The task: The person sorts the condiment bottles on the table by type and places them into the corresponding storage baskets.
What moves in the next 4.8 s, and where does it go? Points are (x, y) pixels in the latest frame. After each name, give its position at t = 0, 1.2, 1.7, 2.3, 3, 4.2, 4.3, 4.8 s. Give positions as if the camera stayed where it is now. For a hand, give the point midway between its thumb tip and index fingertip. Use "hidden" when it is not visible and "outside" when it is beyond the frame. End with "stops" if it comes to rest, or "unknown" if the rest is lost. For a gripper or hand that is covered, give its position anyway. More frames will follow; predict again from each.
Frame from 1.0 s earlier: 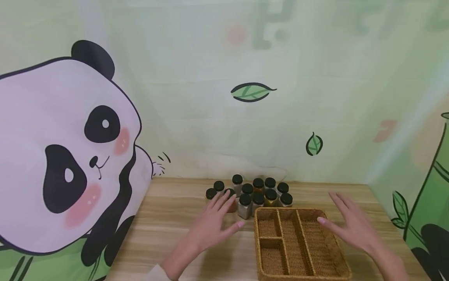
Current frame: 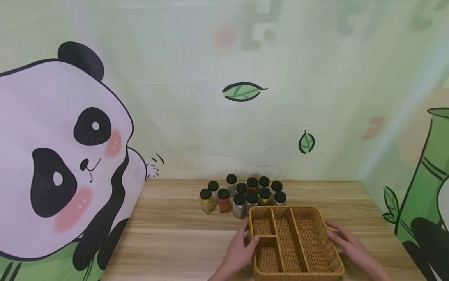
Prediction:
wicker basket with dividers: (293, 242) (294, 241) (292, 243) (267, 243) (251, 243) stops
left hand: (249, 220) (249, 222) (247, 223) (224, 223) (211, 220) (211, 210) stops
right hand: (316, 219) (316, 221) (315, 224) (293, 225) (278, 225) (279, 224) (280, 223) (276, 194)

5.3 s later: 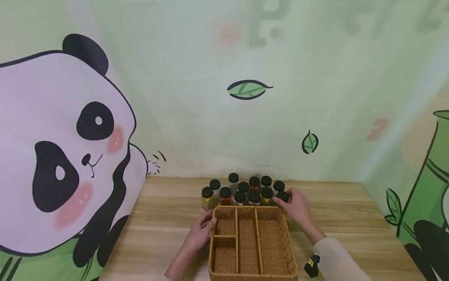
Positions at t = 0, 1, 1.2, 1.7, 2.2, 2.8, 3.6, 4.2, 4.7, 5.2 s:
gray-brown spice jar: (281, 200) (295, 199) (297, 197) (284, 206) (276, 217) (271, 219) stops
right hand: (273, 193) (288, 188) (290, 185) (276, 194) (270, 207) (264, 206) stops

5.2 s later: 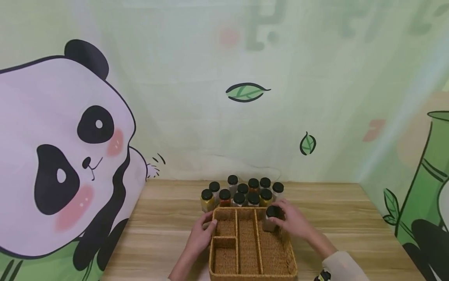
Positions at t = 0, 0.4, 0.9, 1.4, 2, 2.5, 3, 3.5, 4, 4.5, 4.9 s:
white seasoning jar: (277, 191) (277, 191) (277, 191) (276, 192) (277, 194) (285, 197) (292, 186) (262, 201) (247, 216) stops
right hand: (264, 206) (275, 185) (271, 180) (268, 183) (268, 185) (278, 185) (285, 175) (257, 188) (242, 204) stops

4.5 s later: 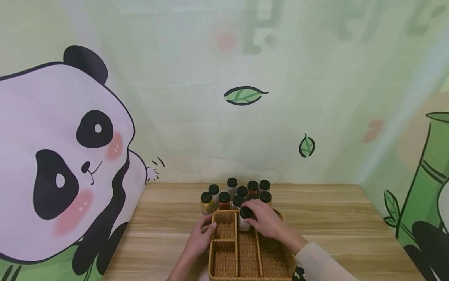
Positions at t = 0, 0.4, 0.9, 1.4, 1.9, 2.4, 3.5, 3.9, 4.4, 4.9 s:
yellow spice jar: (265, 198) (265, 198) (265, 198) (265, 198) (265, 198) (264, 200) (266, 201) (277, 197) (283, 193) (275, 221)
right hand: (239, 207) (238, 208) (240, 206) (258, 186) (262, 187) (259, 193) (260, 194) (270, 189) (276, 183) (268, 210)

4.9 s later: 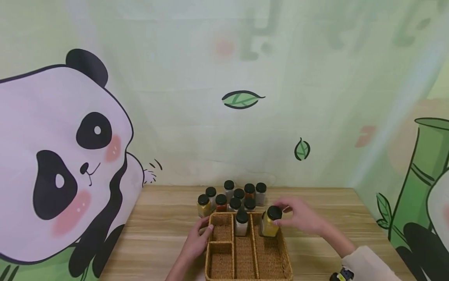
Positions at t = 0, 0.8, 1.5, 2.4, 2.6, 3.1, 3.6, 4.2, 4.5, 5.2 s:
yellow spice jar: (271, 222) (268, 235) (269, 236) (268, 237) (268, 236) (268, 236) (268, 237) stops
right hand: (265, 211) (263, 224) (263, 223) (263, 223) (263, 223) (263, 223) (262, 225) stops

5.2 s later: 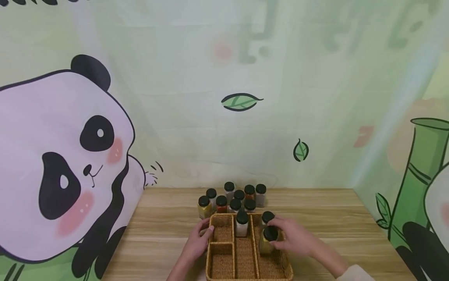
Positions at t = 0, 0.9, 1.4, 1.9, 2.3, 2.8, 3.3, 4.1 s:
yellow spice jar: (267, 240) (226, 220) (223, 222) stops
right hand: (261, 228) (225, 209) (220, 211) (219, 213) (223, 205) (254, 182) (254, 183) (259, 189)

